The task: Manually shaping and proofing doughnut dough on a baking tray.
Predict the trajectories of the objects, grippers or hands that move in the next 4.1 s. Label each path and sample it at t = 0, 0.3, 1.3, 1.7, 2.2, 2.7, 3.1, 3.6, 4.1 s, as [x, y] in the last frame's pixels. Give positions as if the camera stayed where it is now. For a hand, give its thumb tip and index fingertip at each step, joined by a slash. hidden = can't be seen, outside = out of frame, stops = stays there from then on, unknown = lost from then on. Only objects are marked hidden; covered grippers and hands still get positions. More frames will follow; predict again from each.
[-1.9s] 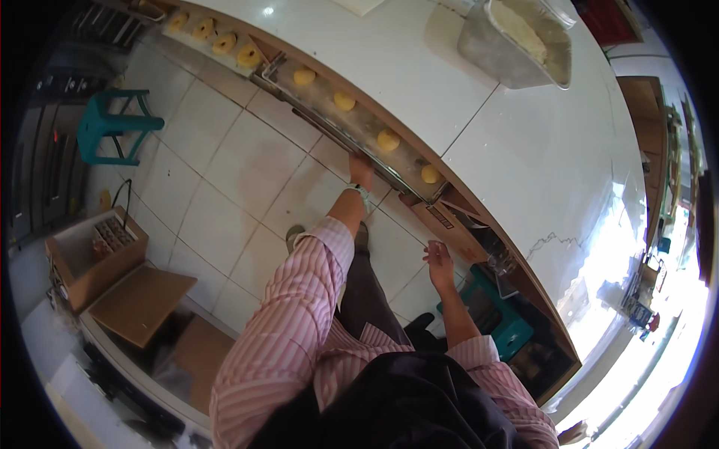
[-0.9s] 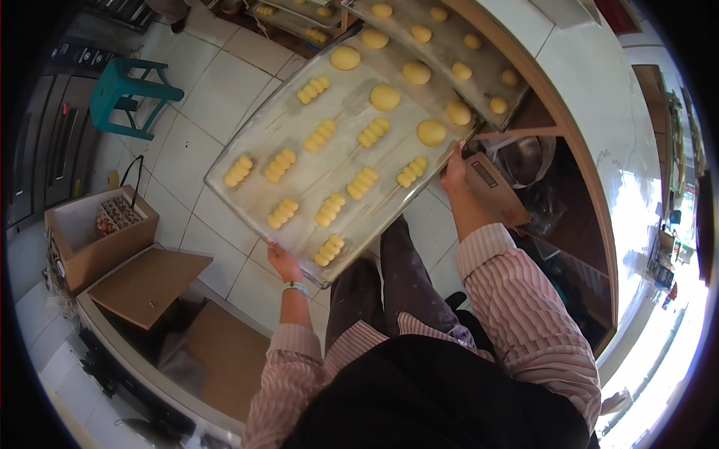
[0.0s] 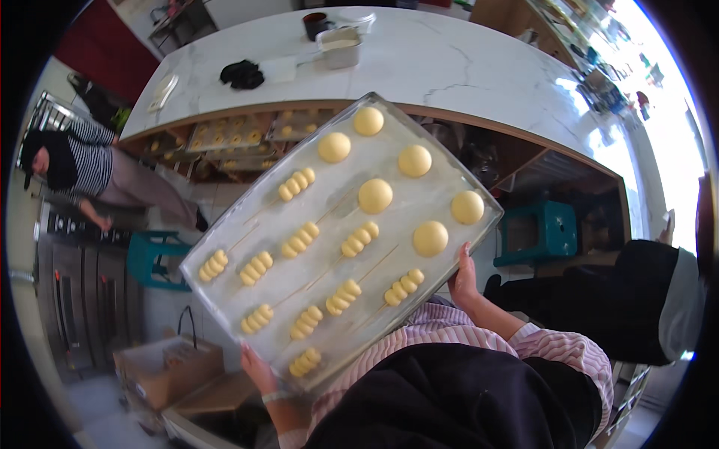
large metal baking tray with dough balls and skewers: [340, 241] [417, 187] [455, 141] [457, 132] stops
square metal flour container: [339, 47] [339, 47] [315, 72] [367, 46] [588, 134] [589, 151] stops
round yellow doughnut dough piece: [467, 207] [543, 187] [552, 167] stops
spiral dough on a wooden skewer: [343, 296] [424, 215] [467, 138] [471, 130] stops
left hand: [242, 341]/[250, 335] [302, 222]/[310, 226] [295, 82]/[294, 83] [336, 60]/[333, 56] [566, 136]/[564, 128] [573, 154]/[568, 148] [555, 130]/[556, 138] [518, 110]/[525, 129] [502, 115]/[506, 123]
right hand: [467, 240]/[448, 241] [533, 214]/[516, 207] [544, 181]/[524, 191] [554, 199]/[546, 212] [591, 155]/[586, 158] [587, 158]/[589, 157] [580, 159]/[575, 156] [541, 181]/[547, 160] [534, 182]/[540, 160]

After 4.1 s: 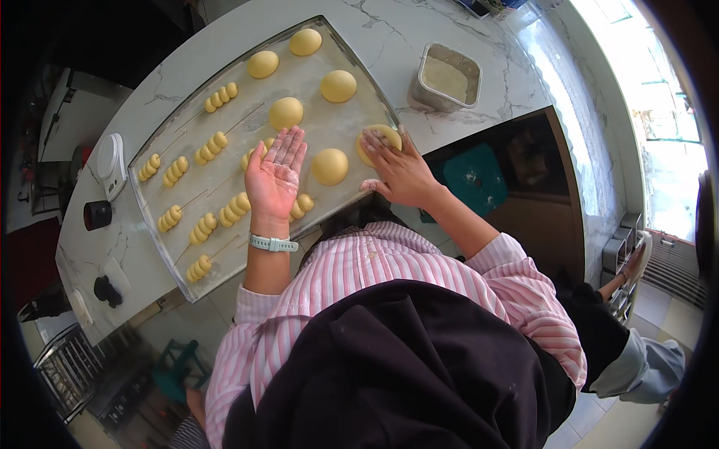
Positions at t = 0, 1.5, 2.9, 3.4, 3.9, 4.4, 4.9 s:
round yellow doughnut dough piece: [379, 145] [378, 144] [358, 112] [371, 116] [373, 123] [369, 127] [353, 108]
left hand: [262, 140]/[286, 128] [266, 153]/[284, 141] [362, 107]/[367, 104] [367, 108]/[363, 97] [356, 108]/[359, 102] [356, 108]/[361, 104] [356, 103]/[350, 88]
right hand: [365, 182]/[367, 136] [391, 154]/[384, 144] [378, 144]/[381, 110] [380, 113]/[376, 90] [386, 112]/[376, 94] [384, 119]/[375, 98] [369, 127]/[368, 104]

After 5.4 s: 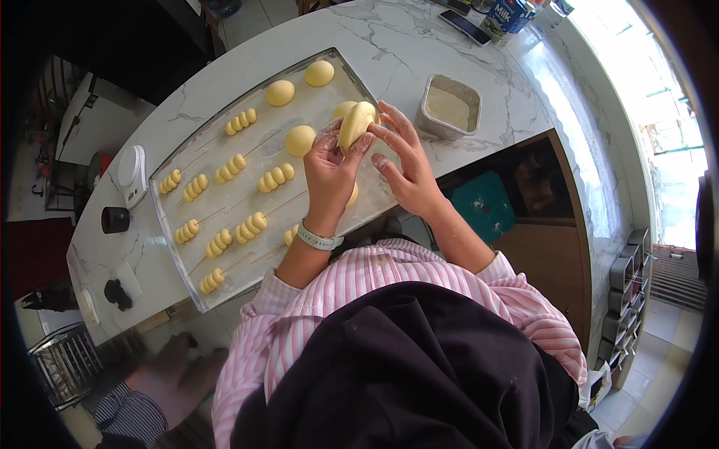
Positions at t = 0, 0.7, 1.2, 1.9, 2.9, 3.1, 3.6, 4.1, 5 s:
round yellow doughnut dough piece: [358, 127] [363, 136] [374, 154] [364, 171] [356, 190] [353, 192] [376, 182] [400, 167] [300, 187]
left hand: [366, 133]/[357, 119] [357, 128]/[363, 124] [360, 142]/[364, 134] [351, 146]/[359, 149] [340, 166]/[350, 171] [343, 167]/[353, 171] [365, 154]/[373, 161] [380, 141]/[388, 145] [286, 182]/[290, 173]
right hand: [378, 159]/[370, 125] [382, 144]/[384, 113] [382, 141]/[377, 121] [374, 162]/[366, 144] [365, 181]/[360, 160] [368, 185]/[360, 166] [383, 167]/[373, 149] [409, 150]/[397, 133] [460, 93]/[448, 88]

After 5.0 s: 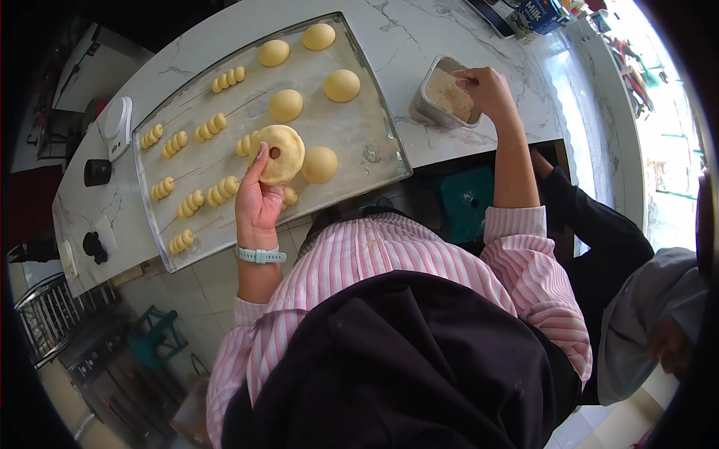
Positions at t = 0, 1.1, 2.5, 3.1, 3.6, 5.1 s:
round yellow doughnut dough piece: [276, 154] [279, 158] [356, 162] [353, 158] [361, 151] [385, 143]
left hand: [262, 147]/[268, 138] [265, 150]/[275, 140] [345, 130]/[353, 132] [339, 128]/[350, 132] [340, 126]/[353, 132] [303, 108]/[306, 95]
right hand: [469, 81]/[458, 73] [360, 190]/[365, 153] [369, 149]/[365, 129] [370, 148]/[365, 129] [374, 143]/[369, 121] [387, 138]/[381, 130]

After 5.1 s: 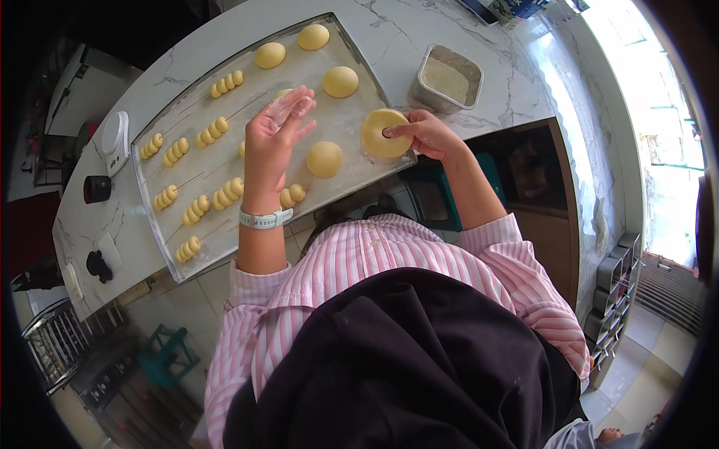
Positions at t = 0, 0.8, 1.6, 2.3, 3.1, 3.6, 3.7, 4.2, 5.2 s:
round yellow doughnut dough piece: [386, 132] [376, 142] stops
left hand: [307, 101]/[308, 90] [341, 140]/[336, 129] [381, 160]/[372, 140] [377, 162]/[373, 139] [376, 154]/[380, 139] [378, 147]/[371, 118] [356, 135]/[346, 111] [214, 201]/[207, 197] [217, 311]/[215, 310]
right hand: [388, 128]/[381, 122] [456, 77]/[451, 63] [401, 135]/[396, 125] [381, 134]/[378, 128] [449, 81]/[444, 69] [445, 80]/[437, 72] [449, 73]/[440, 67] [455, 68]/[452, 61] [361, 105]/[363, 88]

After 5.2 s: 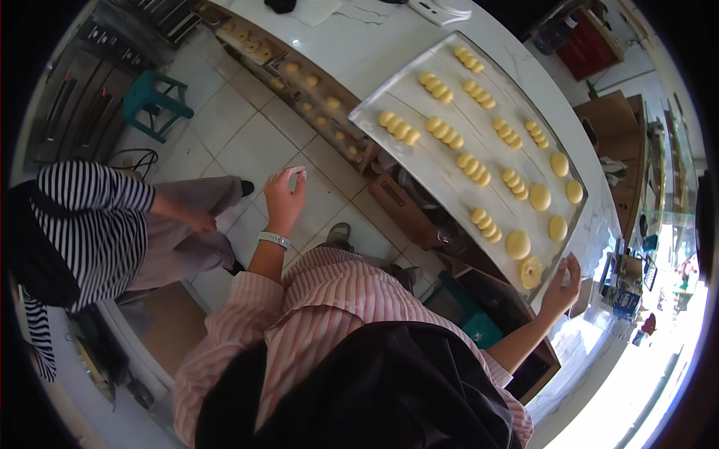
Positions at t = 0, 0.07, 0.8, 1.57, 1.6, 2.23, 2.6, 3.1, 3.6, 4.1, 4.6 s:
spiral dough on a wooden skewer: [473, 168] [473, 168] [473, 168] [473, 168] [473, 168] [473, 168] [473, 168] [492, 155] [288, 78] [279, 111] [281, 124]
left hand: [303, 171]/[301, 168] [295, 173]/[293, 170] [296, 186]/[294, 185] [229, 154]/[229, 153] [226, 151]/[226, 151] [277, 111]/[279, 108] [279, 123]/[280, 120] [253, 143]/[253, 142] [231, 154]/[234, 158] [276, 107]/[280, 107] [276, 102]/[276, 105]
right hand: [570, 259]/[575, 254] [555, 247]/[561, 242] [464, 163]/[466, 153] [537, 180]/[547, 180] [540, 189]/[549, 190] [499, 205]/[505, 197] [498, 201]/[497, 199] [520, 207]/[520, 202] [348, 122]/[345, 114] [307, 137]/[307, 136] [303, 149]/[306, 150]

